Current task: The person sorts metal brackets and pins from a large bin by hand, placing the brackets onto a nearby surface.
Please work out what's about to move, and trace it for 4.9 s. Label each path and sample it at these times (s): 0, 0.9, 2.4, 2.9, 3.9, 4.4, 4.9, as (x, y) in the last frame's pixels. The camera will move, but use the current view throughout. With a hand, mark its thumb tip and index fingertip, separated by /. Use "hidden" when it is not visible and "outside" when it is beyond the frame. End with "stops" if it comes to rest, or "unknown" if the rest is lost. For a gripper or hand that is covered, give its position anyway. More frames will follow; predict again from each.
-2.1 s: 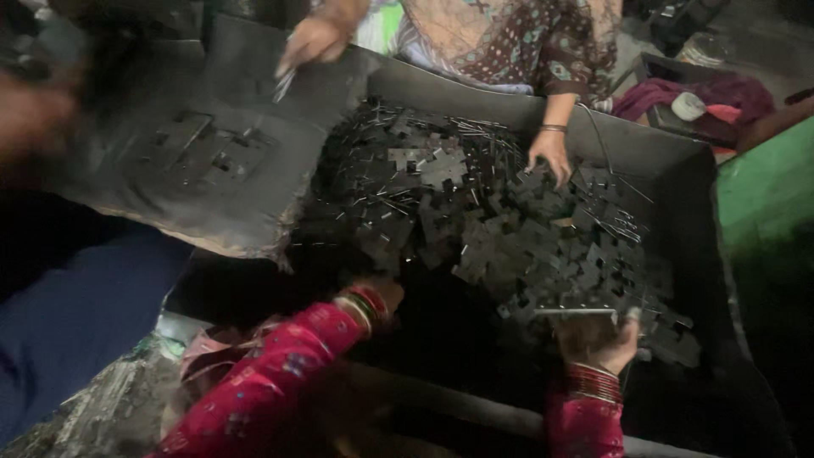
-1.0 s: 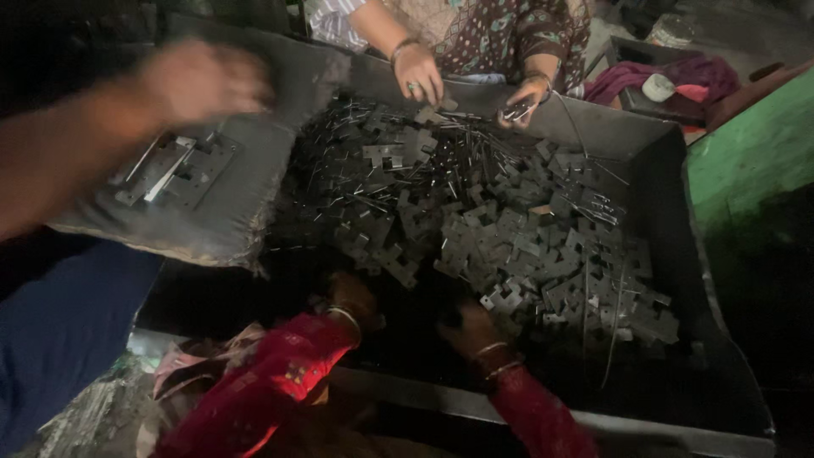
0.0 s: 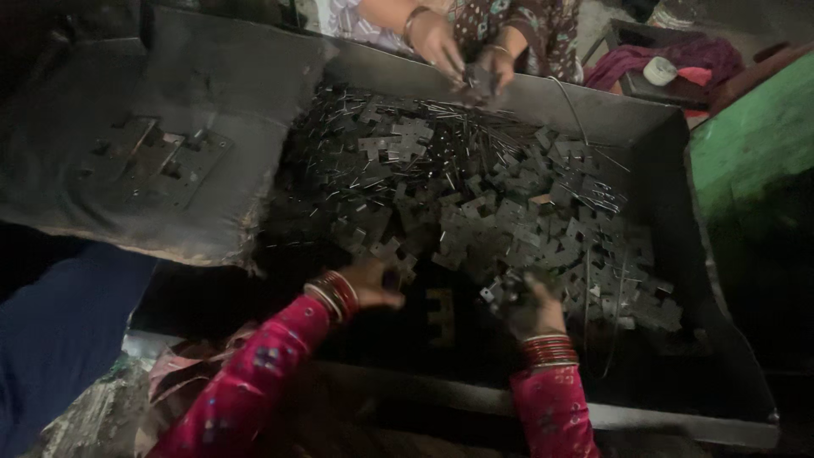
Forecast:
notched metal bracket: (516, 303) (381, 210) (193, 174) (193, 174) hidden hidden hidden
notched metal bracket: (389, 262) (364, 212) (174, 168) (174, 168) hidden hidden hidden
notched metal bracket: hidden hidden (400, 242) (399, 229) (193, 153) (182, 167) (182, 167)
notched metal bracket: hidden hidden (490, 283) (522, 300) (216, 156) (203, 173) (203, 173)
notched metal bracket: hidden hidden hidden hidden hidden (570, 316) (536, 316)
left hand: (398, 302)/(388, 258) (377, 241)/(381, 215) (394, 232)/(405, 230) (391, 235)/(392, 221) (216, 162)/(202, 133) (366, 246)/(369, 236) (371, 241)/(367, 228)
right hand: (542, 276)/(523, 274) (445, 290)/(458, 276) (491, 292)/(493, 290) (542, 282)/(521, 274) (511, 277)/(533, 263) (590, 292)/(573, 286) (452, 318)/(459, 301)

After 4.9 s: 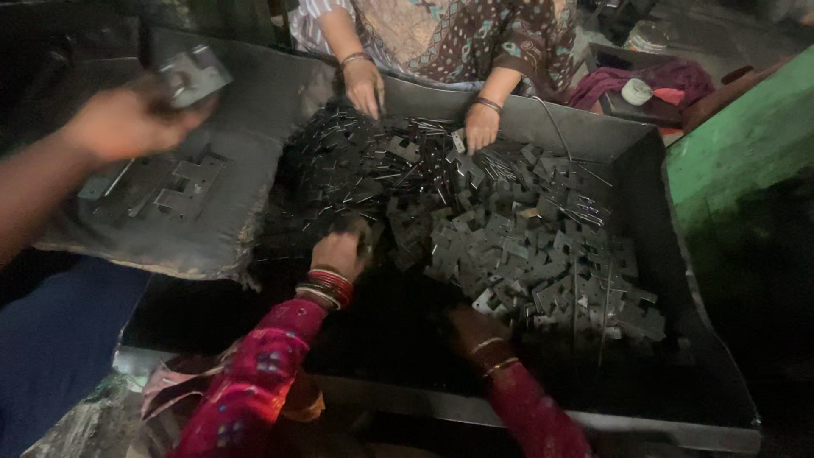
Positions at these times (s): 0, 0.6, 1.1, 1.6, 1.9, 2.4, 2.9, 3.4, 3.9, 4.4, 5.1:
notched metal bracket: (525, 326) (490, 327) (407, 257) (200, 167) (201, 191) (201, 191) (201, 191) (201, 191) (201, 191) hidden hidden
notched metal bracket: (356, 232) (444, 288) (393, 258) (179, 165) (177, 186) (177, 186) (177, 186) (177, 186) (177, 186) hidden hidden
notched metal bracket: hidden hidden hidden hidden (528, 291) (461, 308) (520, 310) (474, 306) (294, 144) (155, 136) hidden
notched metal bracket: hidden hidden hidden hidden hidden hidden (379, 231) (454, 300) (287, 152) (135, 135) hidden
notched metal bracket: hidden hidden hidden hidden hidden hidden hidden hidden hidden (530, 303) (502, 306)
left hand: (364, 254)/(360, 241) (451, 307)/(441, 273) (411, 281)/(414, 261) (217, 178)/(202, 144) (375, 237)/(360, 234) (348, 256)/(347, 261) (367, 209)/(386, 212) (459, 315)/(457, 296) (293, 200)/(292, 182) (169, 146)/(136, 129) (369, 262)/(365, 260)
right hand: (444, 330)/(451, 313) (497, 302)/(481, 297) (471, 310)/(495, 274) (467, 309)/(495, 271) (529, 280)/(545, 279) (453, 311)/(466, 307) (536, 288)/(510, 277) (495, 305)/(482, 299) (489, 317)/(497, 301) (516, 303)/(520, 292) (500, 316)/(498, 310)

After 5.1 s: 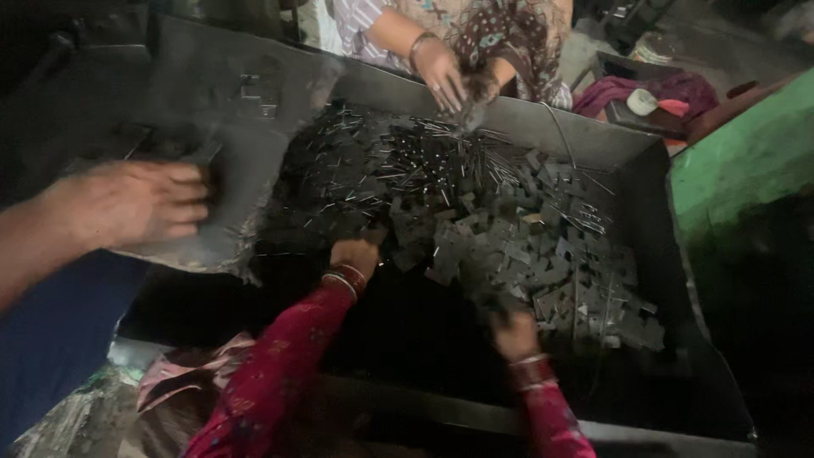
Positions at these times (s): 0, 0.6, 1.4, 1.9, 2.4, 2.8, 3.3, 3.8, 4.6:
notched metal bracket: (369, 237) (402, 245) (428, 293) (259, 161) (175, 178) stops
notched metal bracket: (499, 305) (477, 301) (444, 293) (270, 157) (196, 186) (196, 186) (196, 186) (196, 186) hidden
notched metal bracket: hidden hidden hidden hidden (520, 310) (501, 307) (473, 310) (449, 315) (156, 153)
notched metal bracket: hidden hidden hidden hidden hidden hidden (394, 238) (436, 313) (137, 151)
left hand: (368, 257)/(365, 256) (378, 227)/(395, 224) (430, 306)/(421, 287) (264, 199)/(258, 198) (366, 242)/(353, 246) (361, 262)/(357, 269) (369, 226)/(393, 226) (444, 323)/(440, 300) (158, 155)/(137, 129)
right hand: (495, 315)/(494, 310) (444, 329)/(446, 320) (458, 286)/(448, 281) (507, 341)/(505, 330) (539, 314)/(541, 301) (487, 319)/(489, 307) (463, 321)/(467, 313) (458, 314)/(456, 300) (501, 304)/(519, 304)

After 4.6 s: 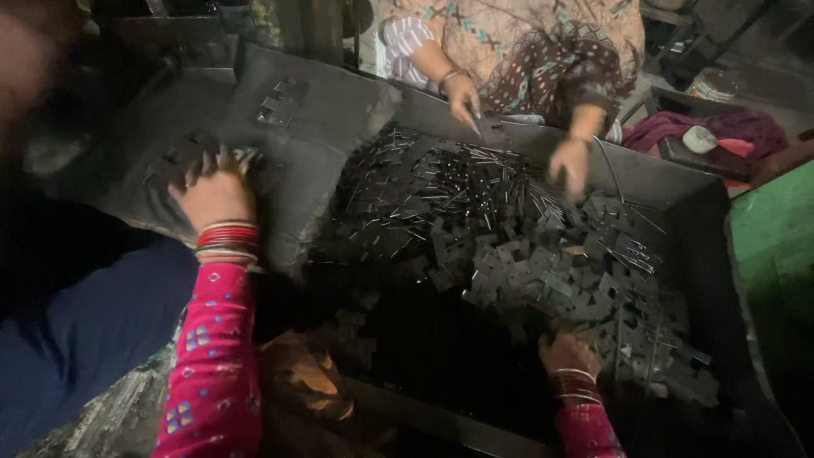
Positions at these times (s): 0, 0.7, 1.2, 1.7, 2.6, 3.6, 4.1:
notched metal bracket: (242, 163) (264, 187) (264, 187) (264, 187) hidden hidden hidden
notched metal bracket: (226, 160) (237, 177) (237, 177) (237, 177) hidden hidden hidden
notched metal bracket: hidden (601, 345) (482, 339) (521, 355) (298, 147) (246, 164) (221, 172)
notched metal bracket: hidden hidden (440, 299) (474, 306) (284, 155) (226, 161) (198, 164)
left hand: (241, 164)/(227, 141) (390, 303)/(385, 289) (432, 283)/(437, 263) (476, 323)/(473, 299) (290, 188)/(285, 169) (232, 214)/(255, 206) (407, 305)/(404, 290)
right hand: (543, 336)/(563, 339) (594, 355)/(594, 331) (482, 369)/(484, 365) (542, 331)/(523, 328) (537, 336)/(557, 325) (550, 329)/(539, 320) (432, 353)/(439, 353)

